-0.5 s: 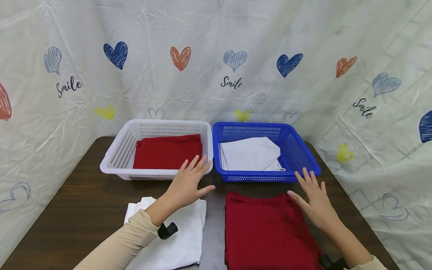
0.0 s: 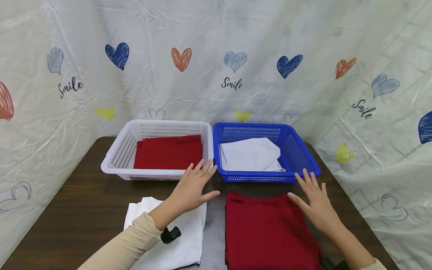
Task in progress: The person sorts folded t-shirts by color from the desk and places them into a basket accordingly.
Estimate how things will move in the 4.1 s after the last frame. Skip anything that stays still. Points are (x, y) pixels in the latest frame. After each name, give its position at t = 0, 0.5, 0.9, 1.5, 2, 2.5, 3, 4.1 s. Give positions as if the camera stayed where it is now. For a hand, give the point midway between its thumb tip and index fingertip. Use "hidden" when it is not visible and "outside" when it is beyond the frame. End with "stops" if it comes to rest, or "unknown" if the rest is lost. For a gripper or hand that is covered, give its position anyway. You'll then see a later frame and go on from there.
right hand: (298, 184) (297, 190) (296, 194) unknown

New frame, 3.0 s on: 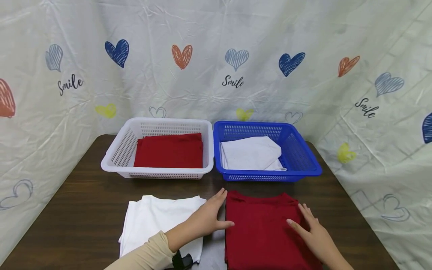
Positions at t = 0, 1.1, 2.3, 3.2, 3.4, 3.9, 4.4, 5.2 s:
left hand: (236, 208) (237, 214) (237, 215) (246, 223) (246, 222) (245, 216) stops
right hand: (300, 213) (306, 217) (307, 214) (306, 221) stops

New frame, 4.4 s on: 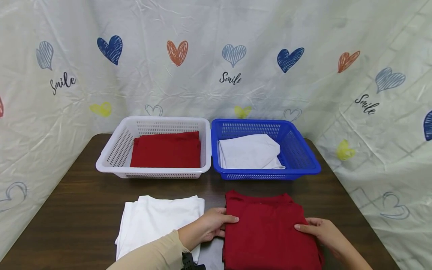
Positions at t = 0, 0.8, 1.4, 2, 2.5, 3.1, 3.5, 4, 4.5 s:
folded red t-shirt: (268, 232) (268, 232) (270, 231) (268, 228) (265, 224) (262, 220) (260, 216) (253, 209) (244, 203)
left hand: (245, 219) (245, 217) (245, 213) (240, 210) (237, 205) (233, 200) (231, 196) (224, 189) (213, 183)
right hand: (302, 226) (303, 222) (305, 218) (304, 215) (300, 211) (298, 206) (294, 201) (289, 193) (282, 186)

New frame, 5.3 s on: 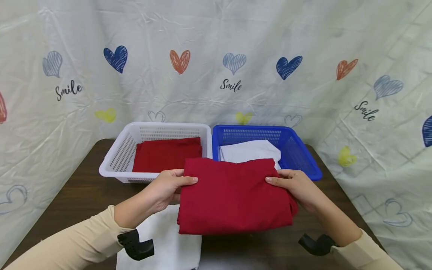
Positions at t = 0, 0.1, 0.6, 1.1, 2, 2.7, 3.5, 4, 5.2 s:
folded red t-shirt: (234, 196) (233, 193) (230, 186) (224, 176) (209, 157) (196, 144) (187, 134) (181, 128) (168, 125)
left hand: (203, 177) (201, 174) (198, 168) (193, 158) (182, 141) (171, 128) (163, 117) (157, 113) (142, 107)
right hand: (272, 179) (271, 176) (269, 170) (262, 163) (249, 145) (235, 133) (225, 122) (218, 119) (203, 117)

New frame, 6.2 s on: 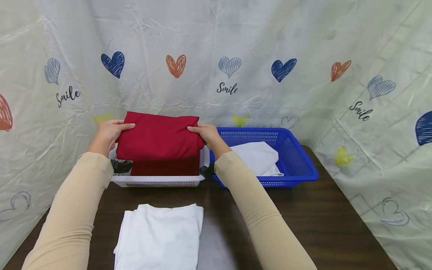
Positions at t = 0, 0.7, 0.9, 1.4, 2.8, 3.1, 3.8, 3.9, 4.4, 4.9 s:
folded red t-shirt: (160, 137) (161, 147) (161, 149) (160, 152) (160, 159) stops
left hand: (135, 121) (137, 131) (136, 134) (136, 138) (138, 146) unknown
right hand: (196, 126) (196, 134) (195, 137) (194, 140) (194, 146) stops

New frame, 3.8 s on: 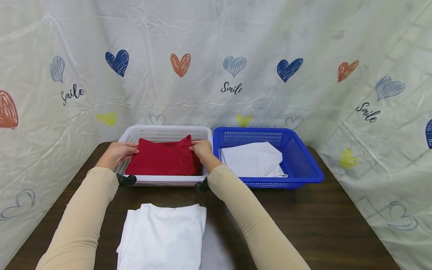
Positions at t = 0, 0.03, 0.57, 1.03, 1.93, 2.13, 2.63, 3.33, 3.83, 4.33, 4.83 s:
left hand: (143, 146) (143, 146) (139, 145) (137, 144) (134, 153) (131, 154) (129, 162) (123, 187) (118, 204) (120, 219) (124, 226)
right hand: (196, 145) (196, 145) (199, 143) (198, 143) (201, 148) (199, 153) (202, 169) (210, 197) (213, 216) (215, 224) (215, 227)

